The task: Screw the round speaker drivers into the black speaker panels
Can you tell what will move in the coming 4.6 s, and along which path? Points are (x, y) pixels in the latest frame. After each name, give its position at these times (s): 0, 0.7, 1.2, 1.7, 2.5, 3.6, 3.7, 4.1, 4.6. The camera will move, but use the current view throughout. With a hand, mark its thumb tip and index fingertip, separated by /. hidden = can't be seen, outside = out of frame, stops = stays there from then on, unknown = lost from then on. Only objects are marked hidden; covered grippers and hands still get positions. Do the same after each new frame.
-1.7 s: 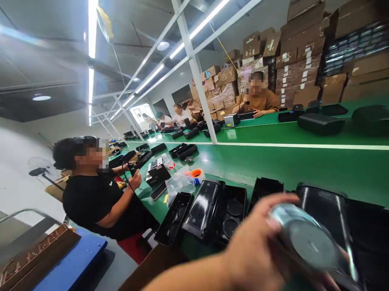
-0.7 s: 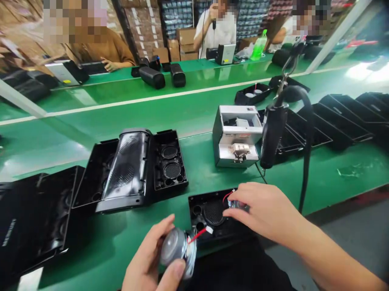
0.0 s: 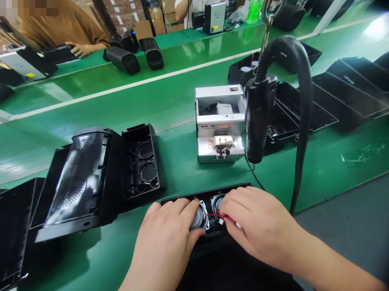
round silver speaker driver: (220, 205) (226, 207) (226, 206) (229, 207) stops
black electric screwdriver: (258, 120) (258, 120) (258, 120) (258, 120) (322, 9) (268, 55) (264, 63) (269, 56) (259, 62)
left hand: (192, 225)/(199, 204) (192, 221)/(197, 202) (193, 222)/(197, 202) (198, 245)/(187, 208) (194, 219)/(198, 202) stops
right hand: (228, 216)/(226, 223) (233, 243)/(226, 236) (236, 236)/(228, 235) (270, 182)/(286, 140) unknown

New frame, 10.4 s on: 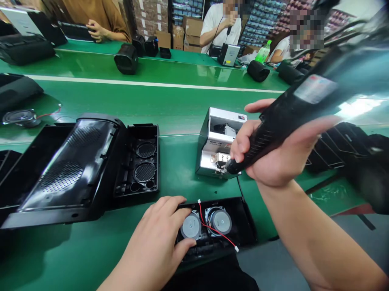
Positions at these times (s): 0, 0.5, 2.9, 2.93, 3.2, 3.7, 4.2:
round silver speaker driver: (220, 221) (220, 221) (223, 227) (223, 228) (219, 229) (218, 229) (215, 233)
black speaker panel: (207, 230) (207, 230) (208, 235) (208, 235) (205, 237) stops
black electric screwdriver: (295, 109) (282, 277) hidden hidden (191, 206) (183, 207) (202, 198)
left hand: (184, 235)/(191, 214) (189, 239)/(195, 219) (200, 269)/(171, 203) (200, 270)/(171, 203) (201, 278)/(170, 205) (201, 280)/(170, 205) (202, 274)/(172, 203)
right hand: (376, 93)/(245, 112) (282, 254)/(280, 282) unknown

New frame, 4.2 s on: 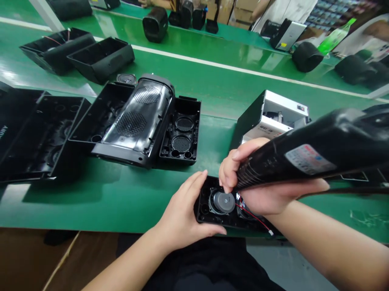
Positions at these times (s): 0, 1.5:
black electric screwdriver: (298, 155) (315, 258)
right hand: (347, 194)/(238, 159) (345, 254)/(305, 272)

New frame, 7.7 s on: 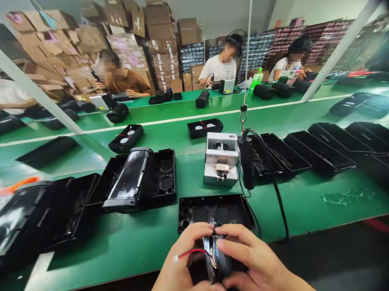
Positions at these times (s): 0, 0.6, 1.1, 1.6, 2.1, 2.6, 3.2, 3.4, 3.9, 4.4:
black electric screwdriver: (247, 162) (247, 162) (247, 162) (250, 158) (261, 137) (234, 131) (239, 165) (245, 168) (243, 166) (238, 170)
black speaker panel: (215, 213) (210, 215) (212, 218) (213, 218) (210, 221) stops
round silver speaker driver: (215, 257) (225, 212) (227, 213) (224, 210) (219, 213) (222, 217) stops
left hand: outside/(214, 237) (191, 231)/(187, 210) (189, 230)/(187, 211) (187, 226)/(187, 202) (203, 225)/(209, 212) (216, 222)/(217, 209) (218, 223)/(220, 209) stops
right hand: (232, 287)/(217, 247) (234, 220)/(220, 208) (235, 225)/(221, 207) (251, 171)/(258, 155) (281, 138)/(252, 126) (244, 133)/(226, 129) (262, 150)/(245, 144) (272, 167)/(246, 154) (272, 171)/(241, 157) (255, 176)/(234, 164)

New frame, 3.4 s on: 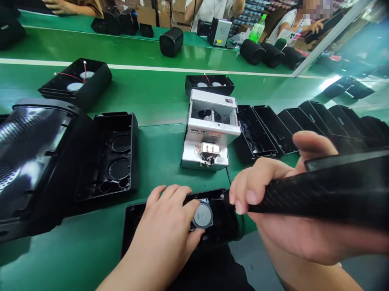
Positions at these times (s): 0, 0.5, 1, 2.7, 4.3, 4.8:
black electric screwdriver: hidden (293, 172) (278, 182) (302, 239) hidden (262, 97)
left hand: (195, 224)/(201, 210) (192, 224)/(200, 209) (194, 225)/(201, 206) (202, 227)/(200, 208) (195, 228)/(190, 215) (171, 227)/(174, 218)

